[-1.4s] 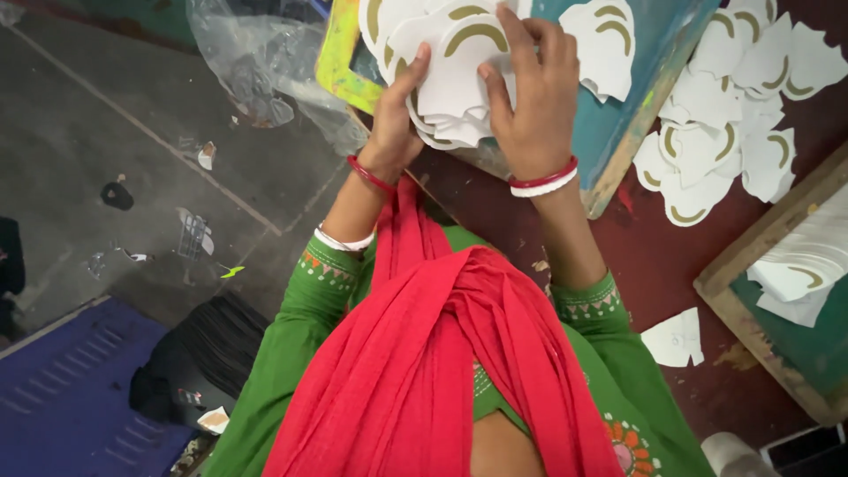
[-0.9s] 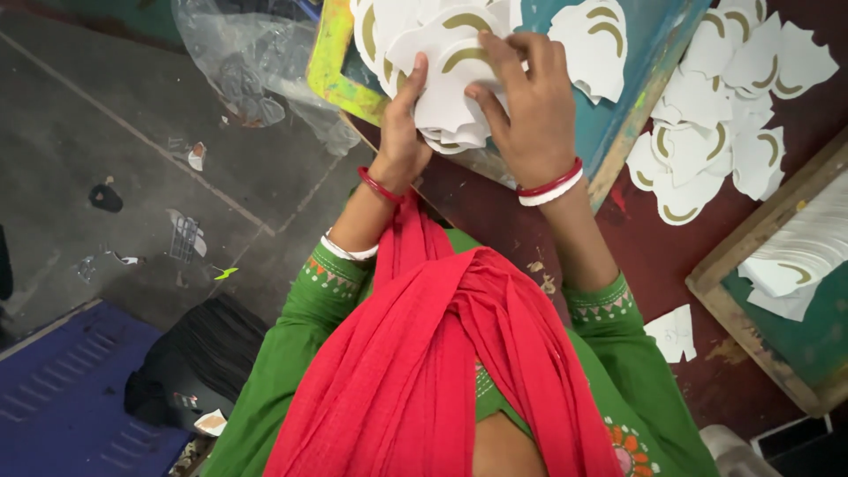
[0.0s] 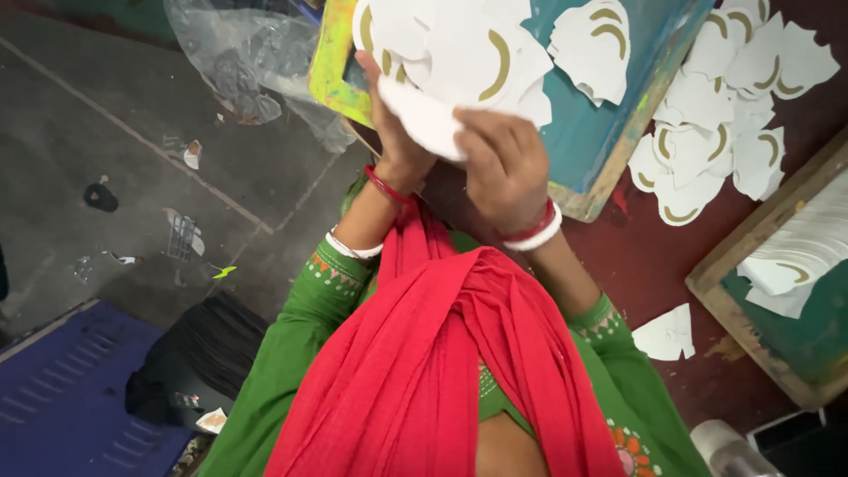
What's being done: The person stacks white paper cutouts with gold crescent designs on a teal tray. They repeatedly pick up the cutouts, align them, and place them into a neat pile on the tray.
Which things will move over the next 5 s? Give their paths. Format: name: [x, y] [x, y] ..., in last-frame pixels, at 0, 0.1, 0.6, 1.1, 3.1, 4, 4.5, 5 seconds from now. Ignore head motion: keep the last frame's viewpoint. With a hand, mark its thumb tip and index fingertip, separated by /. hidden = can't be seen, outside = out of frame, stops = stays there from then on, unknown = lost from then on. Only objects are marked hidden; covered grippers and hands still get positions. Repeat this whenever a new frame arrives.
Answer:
large fanned bunch of white cutouts with gold crescents: [457, 53] [456, 57] [409, 44] [462, 68] [440, 71] [447, 74] [449, 69] [447, 64]
small stack of white cutouts with gold crescents: [424, 119] [449, 146] [469, 72] [479, 198] hidden [503, 78] [483, 112] [476, 94]
left hand: [366, 64]/[423, 31] [387, 64]/[431, 38] [419, 70]/[444, 54] [411, 46]/[446, 26] [412, 54]/[430, 40] [417, 38]/[444, 33] [420, 40]/[449, 42] [421, 36]/[452, 32]
right hand: [476, 134]/[474, 124] [483, 150]/[490, 140] [478, 80]/[525, 38] [515, 196]/[498, 177] outside [531, 81]/[533, 68] [482, 109]/[499, 77] [479, 100]/[493, 83]

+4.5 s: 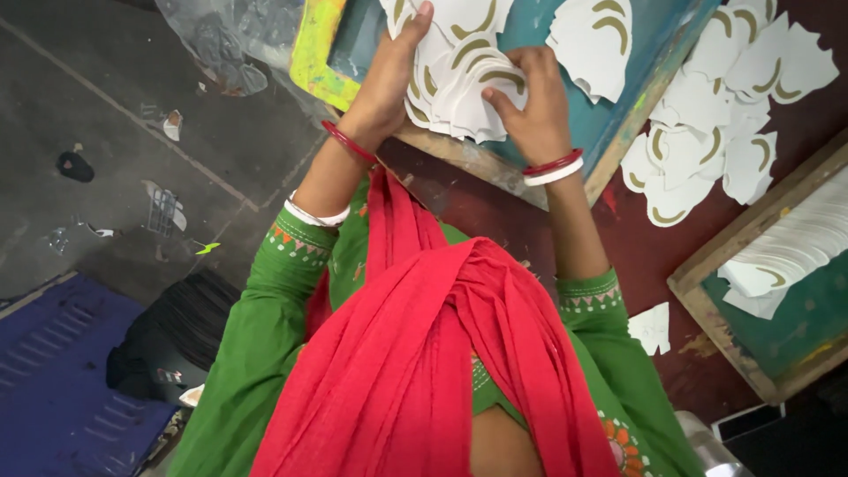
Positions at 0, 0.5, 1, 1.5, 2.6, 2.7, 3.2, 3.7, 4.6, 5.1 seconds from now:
large fanned bunch of white cutouts with gold crescents: [453, 46] [452, 41] [451, 32] [456, 45] [469, 58] [468, 56] [452, 67] [443, 42] [462, 58] [453, 58]
small stack of white cutouts with gold crescents: [485, 95] [481, 77] [478, 85] [473, 109] [636, 21] [675, 35] [492, 54] [512, 92] [640, 76] hidden
left hand: [425, 11]/[455, 15] [427, 7]/[459, 5] [426, 16]/[449, 8] [423, 15]/[448, 6] [439, 33]/[458, 13] [437, 32]/[452, 11] [418, 46]/[457, 29] [439, 40]/[461, 25] [433, 28]/[447, 5] [423, 29]/[435, 6]
right hand: [484, 93]/[505, 60] [484, 83]/[500, 66] [478, 77]/[503, 34] [495, 116]/[502, 87] [699, 26]/outside [716, 68]/[779, 5] [525, 53]/[542, 40] [553, 79]/[568, 54] [680, 49]/[673, 34] unknown

